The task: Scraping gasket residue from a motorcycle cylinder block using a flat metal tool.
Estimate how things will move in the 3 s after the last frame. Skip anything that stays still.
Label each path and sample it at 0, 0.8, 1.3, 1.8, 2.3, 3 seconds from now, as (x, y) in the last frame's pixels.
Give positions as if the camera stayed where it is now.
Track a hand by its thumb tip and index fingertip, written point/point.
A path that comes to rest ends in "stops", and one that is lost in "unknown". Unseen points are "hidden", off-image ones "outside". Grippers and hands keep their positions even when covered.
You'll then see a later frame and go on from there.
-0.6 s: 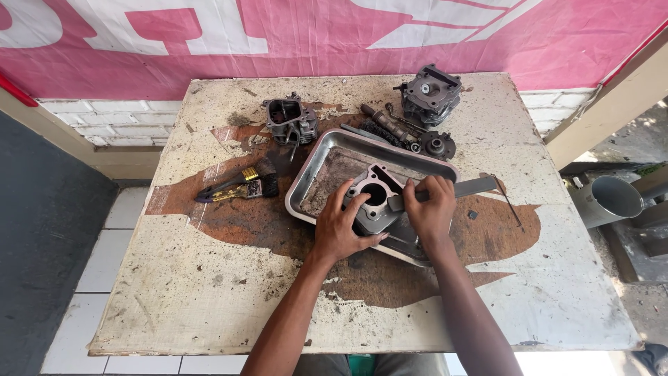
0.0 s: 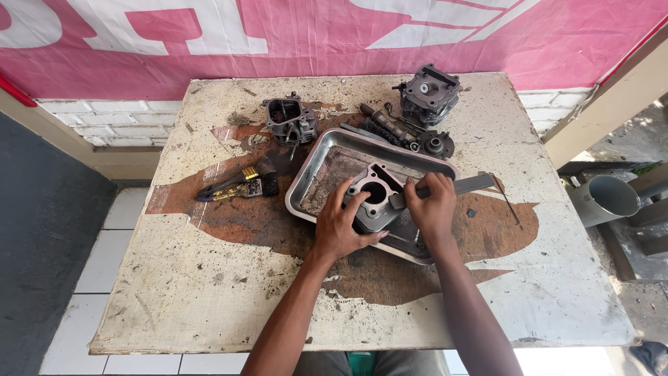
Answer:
flat grey metal scraper blade: (443, 190) (434, 194) (442, 191) (435, 193) stops
right hand: (410, 182)/(420, 193) (398, 186)/(408, 198) (408, 182)/(418, 194) (401, 185)/(411, 197) (394, 186)/(404, 199) (399, 187)/(410, 198)

